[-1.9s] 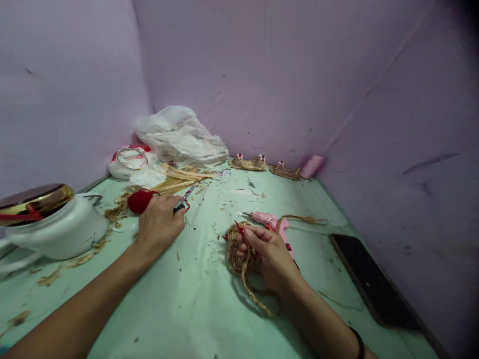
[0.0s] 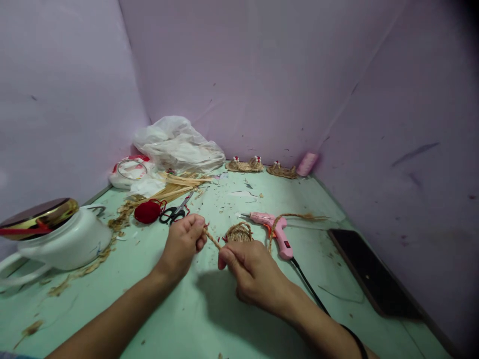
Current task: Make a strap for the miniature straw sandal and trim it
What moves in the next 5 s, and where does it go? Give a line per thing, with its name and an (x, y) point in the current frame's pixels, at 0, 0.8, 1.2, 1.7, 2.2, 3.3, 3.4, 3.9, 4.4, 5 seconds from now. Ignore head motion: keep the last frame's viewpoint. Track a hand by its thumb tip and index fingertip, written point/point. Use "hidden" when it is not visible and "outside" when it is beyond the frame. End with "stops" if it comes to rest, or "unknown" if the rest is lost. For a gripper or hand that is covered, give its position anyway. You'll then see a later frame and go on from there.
long braided straw rope: (270, 242) (248, 299) (239, 301) (258, 303) (279, 301) (258, 268) (257, 257) (272, 230) (315, 198) (315, 264)
left hand: (210, 221)/(204, 233) (220, 256)/(231, 259) (222, 265)/(218, 280) (218, 246)/(216, 261) (221, 247)/(217, 262) (214, 245)/(206, 265) (210, 238)/(205, 256) (205, 232)/(199, 246) (238, 222)/(240, 223) (230, 228)/(230, 225)
right hand: (220, 253)/(218, 271) (228, 262)/(238, 283) (232, 265)/(240, 282) (238, 248)/(243, 268) (238, 244)/(246, 260) (263, 257)/(269, 291) (258, 255)/(255, 276) (288, 225)/(294, 251) (333, 195)/(327, 208) (251, 249)/(246, 230)

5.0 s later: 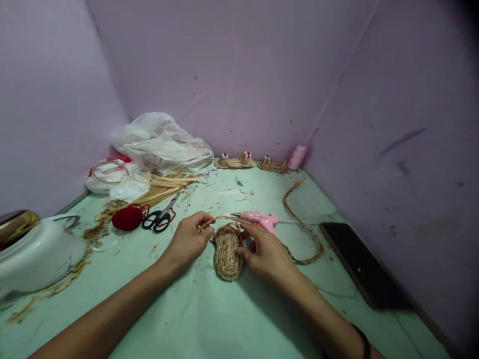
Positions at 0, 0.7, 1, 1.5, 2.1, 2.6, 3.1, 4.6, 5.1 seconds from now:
left hand: (217, 230)/(216, 226) (220, 249)/(225, 237) (218, 249)/(223, 237) (215, 247)/(223, 237) (219, 250)/(224, 239) (219, 250)/(223, 237) (218, 250)/(223, 237) (210, 246)/(217, 241) (210, 246)/(217, 240)
right hand: (240, 250)/(234, 230) (238, 251)/(235, 233) (238, 250)/(235, 234) (243, 247)/(235, 235) (241, 248)/(236, 238) (242, 249)/(237, 239) (240, 250)/(237, 242) (240, 252)/(237, 244) (240, 253)/(238, 247)

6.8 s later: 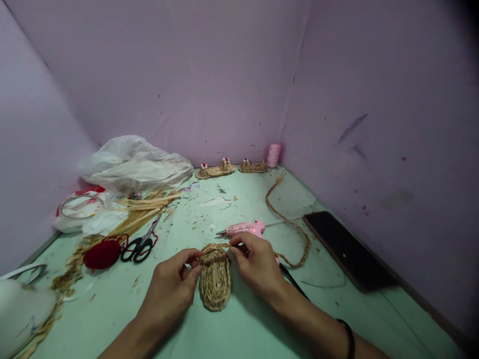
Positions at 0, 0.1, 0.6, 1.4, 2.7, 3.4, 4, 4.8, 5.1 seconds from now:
long braided straw rope: (295, 266) (294, 267) (237, 296) (288, 282) stops
left hand: (203, 264)/(203, 260) (198, 261)/(197, 259) (172, 311)/(184, 331) (203, 264)/(210, 263) (201, 264)/(201, 234) (207, 259)/(206, 246) (204, 261)/(202, 248) (208, 264)/(204, 245) (206, 261)/(204, 242)
right hand: (234, 249)/(229, 247) (234, 249)/(230, 247) (236, 253)/(235, 252) (214, 282)/(216, 259) (220, 269)/(225, 253) (217, 259)/(222, 259) (216, 254)/(216, 258) (218, 257)/(223, 256) (218, 254)/(221, 252)

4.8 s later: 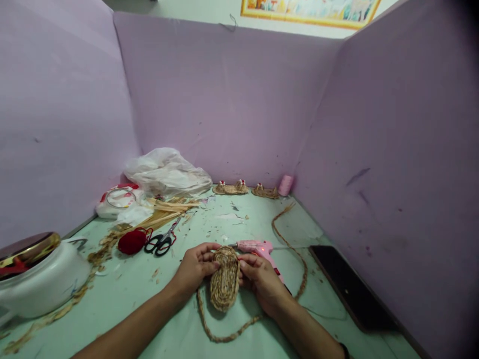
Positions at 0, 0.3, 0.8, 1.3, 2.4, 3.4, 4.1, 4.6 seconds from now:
long braided straw rope: (298, 296) (298, 296) (298, 296) (298, 296) (264, 315) (311, 285) stops
left hand: (225, 266)/(221, 250) (223, 263)/(220, 248) (217, 258)/(217, 246) (219, 250)/(219, 252) (187, 287)/(194, 292) (214, 276)/(213, 284) (215, 279)/(217, 274) (218, 277)/(216, 278)
right hand: (235, 261)/(236, 263) (234, 259)/(234, 260) (235, 257)/(236, 262) (236, 258)/(236, 262) (245, 265)/(242, 264) (236, 273)/(240, 276) stops

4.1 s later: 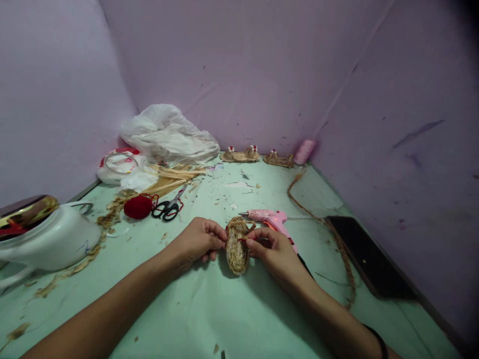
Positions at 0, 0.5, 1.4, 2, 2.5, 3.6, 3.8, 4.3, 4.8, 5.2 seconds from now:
miniature straw sandal: (237, 246) (237, 246) (233, 242) (233, 240) (233, 241) (243, 247) (247, 247) (226, 250) (225, 265) (230, 263)
left hand: (224, 246)/(226, 241) (228, 243)/(226, 244) (222, 240)/(221, 240) (221, 240)/(220, 240) (224, 239)/(221, 241) (227, 239)/(229, 237) (231, 244)/(234, 242) (214, 241)/(226, 234) (230, 247)/(234, 244) (224, 258)/(227, 257)
right hand: (244, 241)/(248, 242) (244, 241)/(248, 243) (246, 238)/(250, 238) (249, 234)/(256, 235) (248, 234)/(253, 235) (258, 221)/(259, 227) (258, 220)/(257, 226) (261, 220)/(262, 227) (235, 245)/(243, 256) (234, 241)/(242, 254)

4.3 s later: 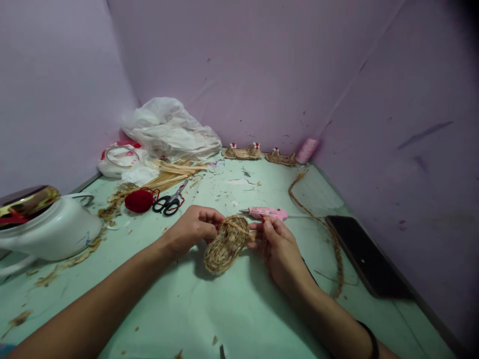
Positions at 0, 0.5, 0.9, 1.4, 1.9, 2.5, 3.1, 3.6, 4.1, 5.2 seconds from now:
miniature straw sandal: (227, 245) (226, 260) (231, 258) (237, 230) (237, 224) (236, 232) (230, 220) (232, 225) (234, 232) (230, 252)
left hand: (215, 236)/(227, 229) (231, 243)/(234, 240) (224, 253)/(228, 253) (229, 225)/(221, 217) (229, 225)/(218, 218) (237, 240)/(233, 232) (234, 233)/(227, 229) (239, 240)/(234, 234) (247, 249)/(242, 235) (232, 237)/(234, 241)
right hand: (263, 216)/(263, 224) (236, 240)/(243, 251) (235, 237)/(243, 250) (265, 215)/(252, 220) (249, 227)/(247, 226) (249, 227)/(249, 231) (253, 226)/(256, 227) (252, 228)/(252, 233) (251, 228)/(251, 238) (238, 248)/(235, 239)

